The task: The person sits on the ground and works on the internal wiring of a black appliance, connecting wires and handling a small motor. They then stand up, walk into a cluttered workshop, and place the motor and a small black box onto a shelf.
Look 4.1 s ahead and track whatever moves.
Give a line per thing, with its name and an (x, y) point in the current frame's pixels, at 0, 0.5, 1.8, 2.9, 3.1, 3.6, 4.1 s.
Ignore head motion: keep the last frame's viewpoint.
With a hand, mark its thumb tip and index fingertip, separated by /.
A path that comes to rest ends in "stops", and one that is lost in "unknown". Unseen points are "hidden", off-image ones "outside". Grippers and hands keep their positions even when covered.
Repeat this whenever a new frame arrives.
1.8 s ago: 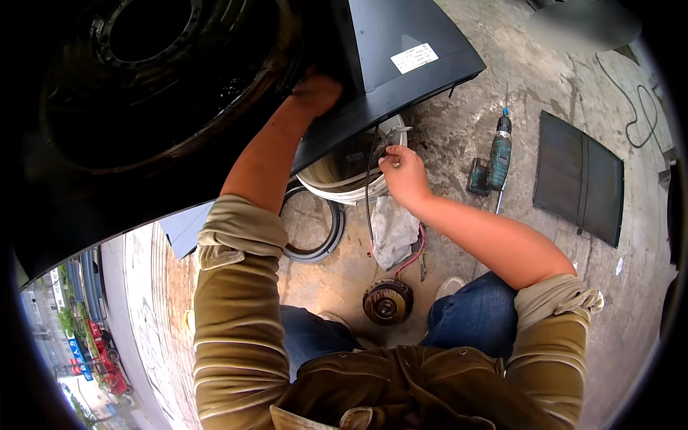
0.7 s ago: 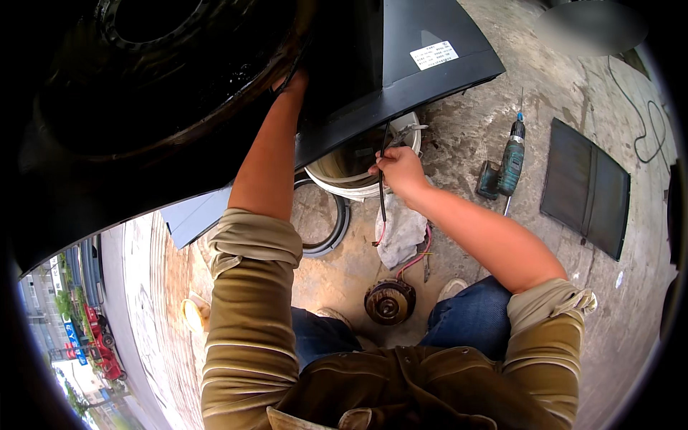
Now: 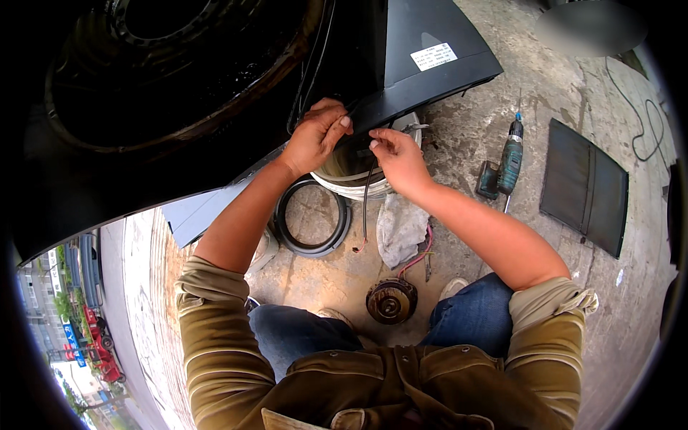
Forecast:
black wiring harness with connectors: (310, 81) (310, 108) (319, 126) (345, 126) (347, 117) (352, 119) (375, 145)
left hand: (348, 119)/(347, 127) (277, 164)/(290, 148) (322, 72)/(322, 60) (319, 58)/(312, 51) (310, 45)/(306, 38) (303, 56)/(292, 45) (300, 60)/(292, 53)
right hand: (371, 145)/(372, 135) (305, 136)/(306, 136) (335, 171)/(335, 166) (331, 181)/(328, 179) (330, 177)/(328, 175) (354, 152)/(350, 148) (388, 148)/(385, 160)

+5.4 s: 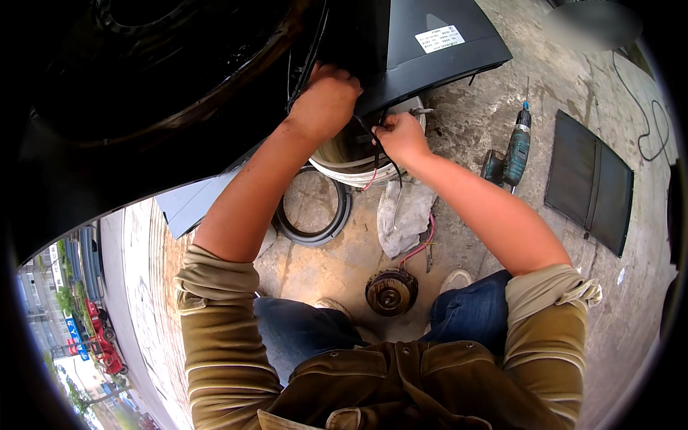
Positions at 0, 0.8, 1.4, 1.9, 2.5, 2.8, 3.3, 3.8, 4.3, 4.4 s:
black wiring harness with connectors: (372, 131) (366, 130) (387, 119) (372, 129) (338, 119) (337, 119) (333, 116) (330, 118) (345, 130) (345, 129)
left hand: (356, 92)/(349, 93) (311, 70)/(306, 72) (355, 68)/(351, 63) (318, 120)/(321, 119) (276, 126)/(271, 127) (274, 125)/(270, 126) (272, 119)/(265, 123) (265, 101)/(258, 106) (343, 80)/(335, 63) (352, 67)/(344, 55)
right hand: (372, 128)/(378, 134) (380, 149)/(381, 145) (394, 108)/(394, 113) (390, 121)/(389, 138) (399, 117)/(394, 114) (394, 122)/(390, 125) (387, 116)/(383, 119) (386, 116)/(382, 117) (394, 106)/(390, 111) (394, 104)/(391, 111)

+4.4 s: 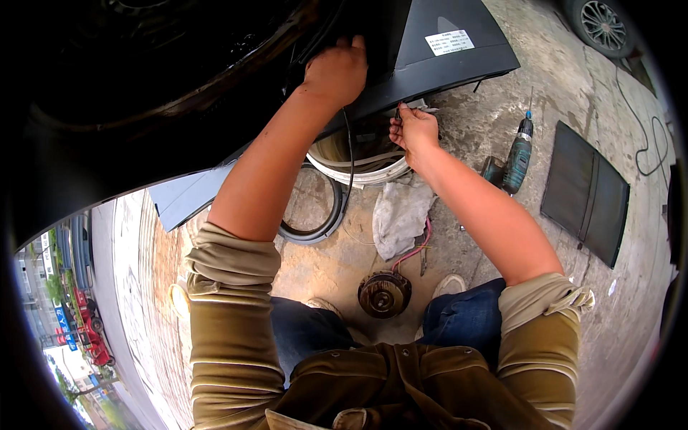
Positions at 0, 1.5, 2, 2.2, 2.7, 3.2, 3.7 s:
black wiring harness with connectors: (348, 127) (290, 101) (336, 144) (333, 153) (352, 136) (363, 97) (375, 72)
small yellow wire clip: (308, 81) (308, 81) (308, 81) (308, 81) (308, 81) (323, 83) (363, 78)
left hand: (361, 64)/(353, 51) (230, 164)/(242, 167) (291, 202)/(302, 192) (298, 210)/(306, 197) (251, 115)/(255, 97) (316, 81)/(303, 70) (349, 71)/(337, 61)
right hand: (400, 105)/(396, 112) (374, 104)/(366, 105) (355, 105)/(351, 117) (343, 97)/(339, 110) (330, 73)/(326, 87) (404, 171)/(400, 169) (369, 91)/(368, 74)

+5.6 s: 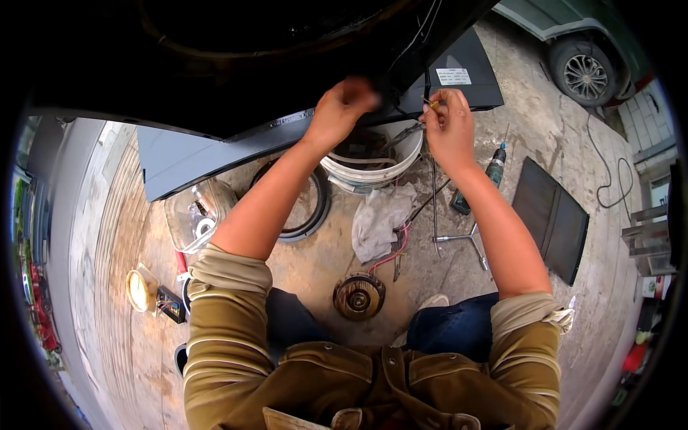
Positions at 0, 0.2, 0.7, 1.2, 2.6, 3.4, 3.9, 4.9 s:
black wiring harness with connectors: (424, 107) (407, 106) (380, 104) (380, 104) (382, 104) (414, 125) (393, 123) (475, 194)
small yellow wire clip: (433, 105) (410, 122) (359, 149) (304, 188) hidden hidden hidden hidden
left hand: (375, 100)/(368, 85) (366, 121)/(369, 97) (362, 124)/(354, 127) (295, 183)/(296, 177) (381, 86)/(353, 49) (400, 154)/(394, 143) (449, 58)/(417, 7) (397, 96)/(403, 73)
right hand: (427, 107)/(433, 101) (407, 127)/(412, 117) (362, 158)/(368, 150) (331, 187)/(321, 165) (398, 151)/(392, 138) (434, 59)/(430, 63) (385, 145)/(382, 145) (521, 191)/(518, 187)

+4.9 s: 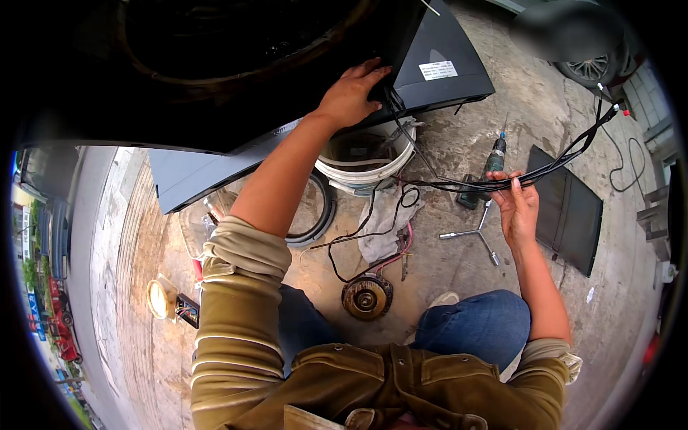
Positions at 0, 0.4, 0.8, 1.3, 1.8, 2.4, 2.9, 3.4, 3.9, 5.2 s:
black wiring harness with connectors: (473, 186) (448, 197) (436, 195) (437, 203) (434, 221) (432, 210) (395, 218) (394, 215) (382, 210) (365, 195)
left hand: (382, 96)/(385, 73) (386, 106)/(387, 94) (344, 125)/(330, 129) (375, 141)/(363, 144) (397, 140)/(382, 144) (420, 150)/(405, 152) (294, 173)/(288, 175) (278, 250)/(273, 250) (282, 251)/(278, 247) (275, 124)/(274, 120)
right hand: (518, 179)/(514, 175) (487, 180)/(482, 180) (476, 182)/(470, 184) (466, 181)/(461, 183) (431, 191)/(426, 192) (417, 188)/(411, 188) (410, 195)/(406, 194) (423, 187)/(419, 188) (425, 173)/(422, 175) (409, 162)/(404, 165)

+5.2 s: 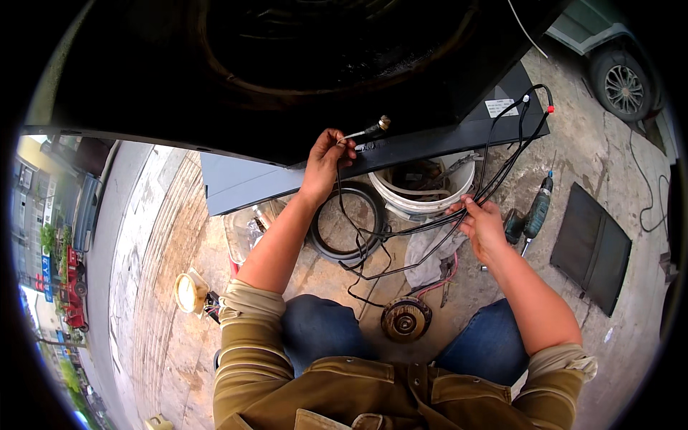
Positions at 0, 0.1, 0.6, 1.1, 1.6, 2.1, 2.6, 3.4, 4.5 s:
black wiring harness with connectors: (425, 226) (427, 227) (434, 224) (443, 232) (445, 230) (444, 231) (442, 231) (444, 231) (443, 224)
left hand: (343, 146)/(343, 142) (350, 152)/(350, 148) (366, 161)/(366, 160) (395, 188)/(399, 187) (423, 214)/(420, 192) (422, 215)/(424, 196) (422, 215)/(421, 196) (413, 210)/(421, 188) (414, 209)/(414, 190)
right hand: (468, 198)/(463, 200) (467, 197)/(461, 199) (464, 197)/(458, 198) (455, 193)/(447, 195) (446, 200)/(441, 196) (444, 198)/(437, 198) (439, 201)/(434, 197) (435, 201)/(436, 200) (434, 198)/(430, 191)

